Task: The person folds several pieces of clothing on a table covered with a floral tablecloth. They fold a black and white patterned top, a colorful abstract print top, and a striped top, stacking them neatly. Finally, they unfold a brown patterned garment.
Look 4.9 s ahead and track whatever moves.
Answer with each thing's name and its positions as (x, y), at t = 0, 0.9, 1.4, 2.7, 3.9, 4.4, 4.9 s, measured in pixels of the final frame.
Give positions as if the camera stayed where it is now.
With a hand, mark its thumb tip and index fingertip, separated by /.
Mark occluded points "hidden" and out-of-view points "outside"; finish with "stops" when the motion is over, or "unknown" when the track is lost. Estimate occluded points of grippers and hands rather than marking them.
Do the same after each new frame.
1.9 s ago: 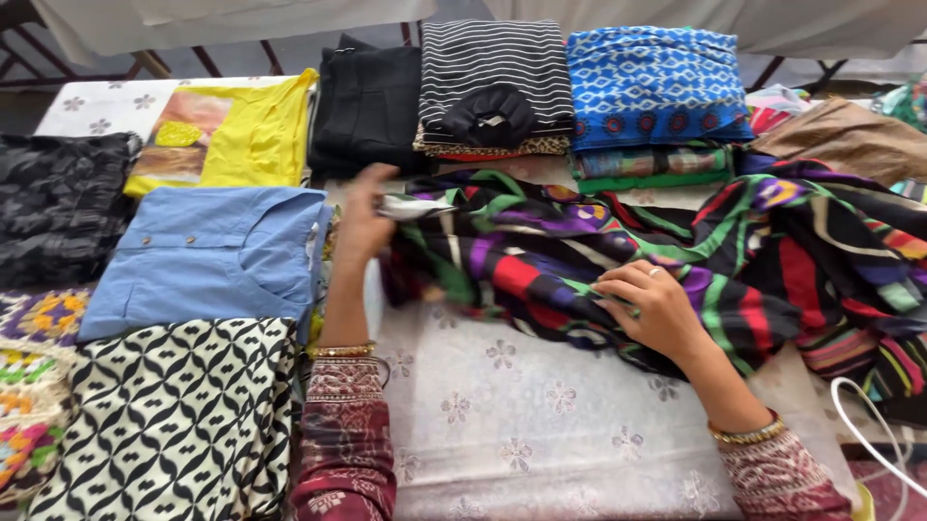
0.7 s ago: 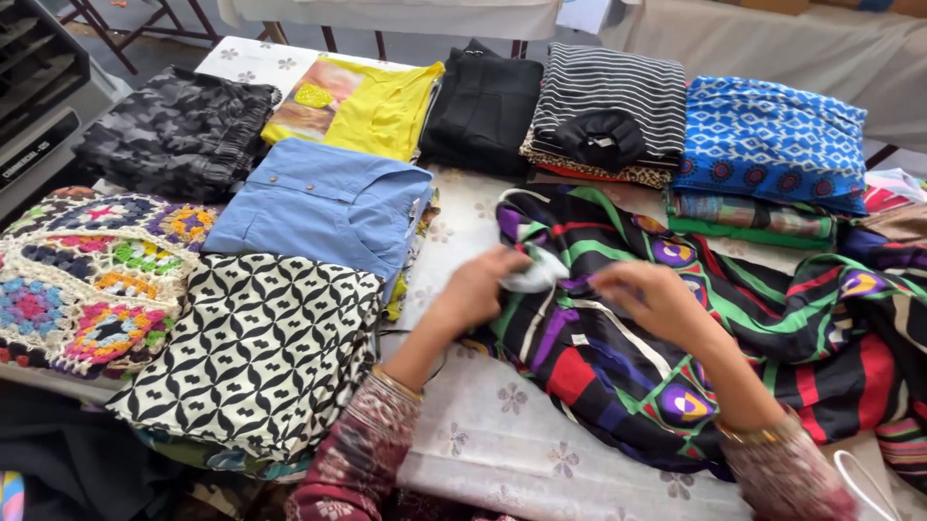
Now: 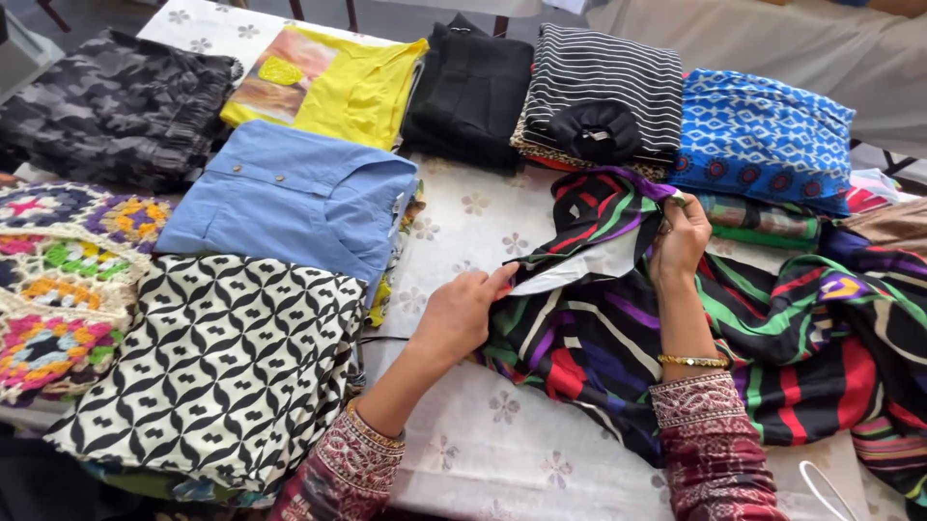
colorful abstract print garment: (695, 326) (688, 321) (656, 312) (661, 312) (667, 305) (674, 309) (687, 328)
left hand: (497, 298)/(515, 264) (505, 289)/(498, 284) (453, 254)/(463, 232) (488, 287)/(464, 302) (452, 276)/(452, 282) (448, 248)/(436, 259) (476, 266)/(482, 238)
right hand: (671, 196)/(669, 201) (697, 220)/(707, 195) (662, 207)/(671, 199) (653, 218)/(649, 212) (739, 207)/(734, 172) (722, 198)/(764, 171) (549, 230)/(567, 217)

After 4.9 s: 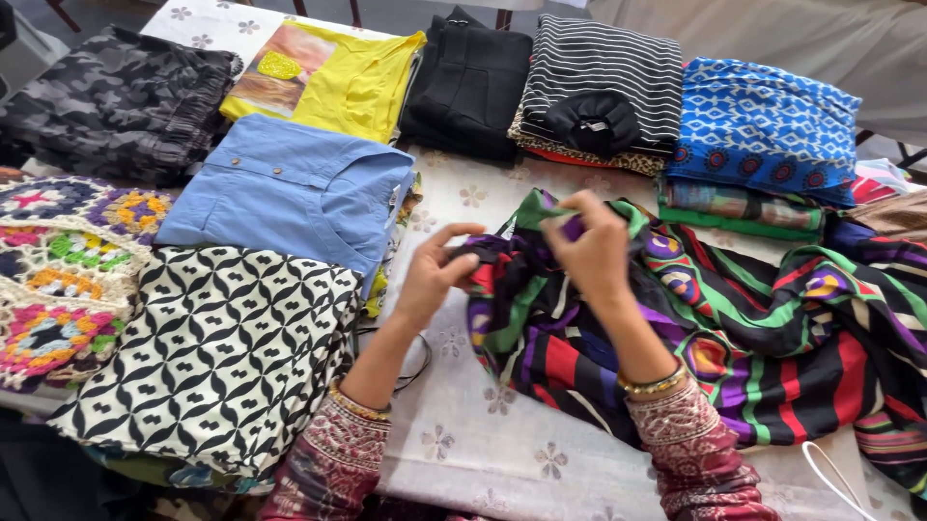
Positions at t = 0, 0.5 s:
right hand: (545, 221)/(563, 209) (483, 283)/(484, 245)

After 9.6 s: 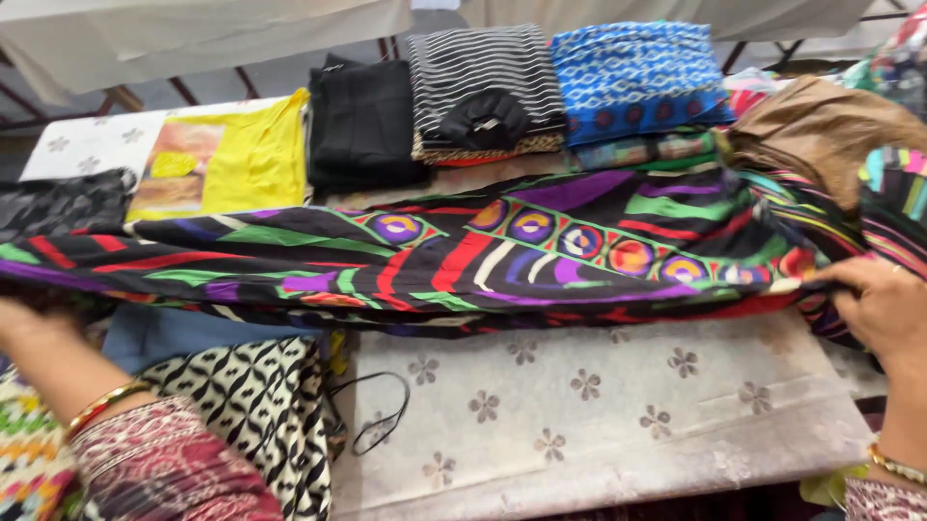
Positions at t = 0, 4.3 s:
colorful abstract print garment: (449, 258) (401, 306)
right hand: (832, 287)/(817, 277) (652, 197)/(631, 178)

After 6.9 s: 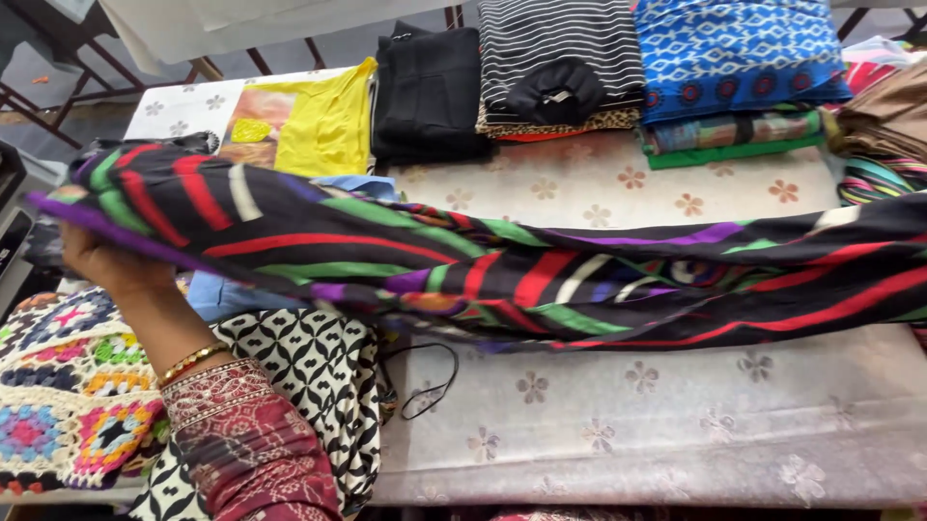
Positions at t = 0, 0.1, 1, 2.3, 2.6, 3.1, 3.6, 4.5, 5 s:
colorful abstract print garment: (500, 275) (528, 266) (689, 295) (599, 275) (602, 273) (594, 268) (602, 264) (667, 274) (698, 280)
left hand: (65, 203)/(81, 185) (118, 177)/(120, 162) (423, 253)/(420, 243) (451, 224)/(432, 169) (446, 222)/(433, 166) (445, 219)/(429, 167) (443, 223)/(419, 181) (701, 256)/(694, 218) (665, 248)/(675, 234)

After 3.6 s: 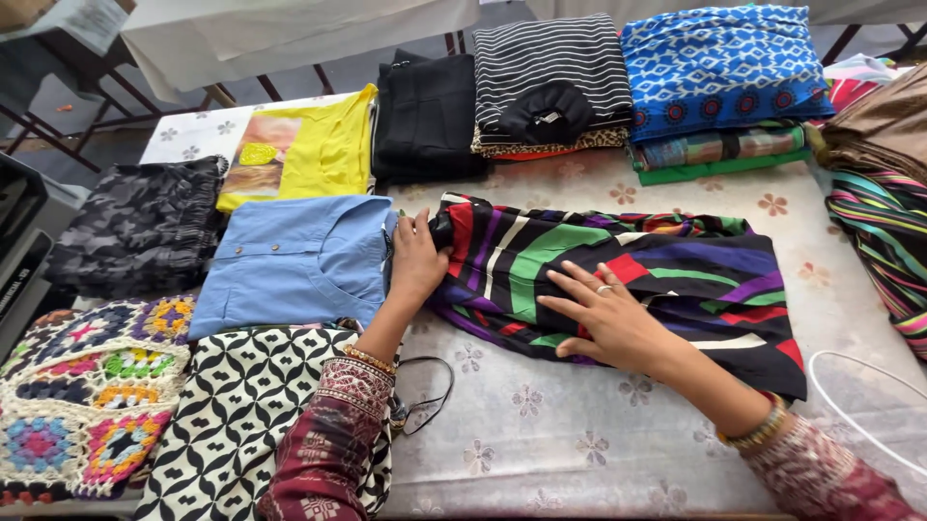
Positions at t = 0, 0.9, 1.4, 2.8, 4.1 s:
colorful abstract print garment: (601, 287) (667, 296) (698, 302) (668, 304) (653, 297)
left hand: (446, 248)/(423, 209) (699, 278)/(692, 241) (662, 271)/(671, 257) (725, 292)/(742, 254) (709, 303)/(717, 293)
right hand: (555, 352)/(541, 297) (718, 253)/(696, 261) (757, 293)/(775, 285) (731, 347)/(761, 262) (752, 389)/(744, 370)

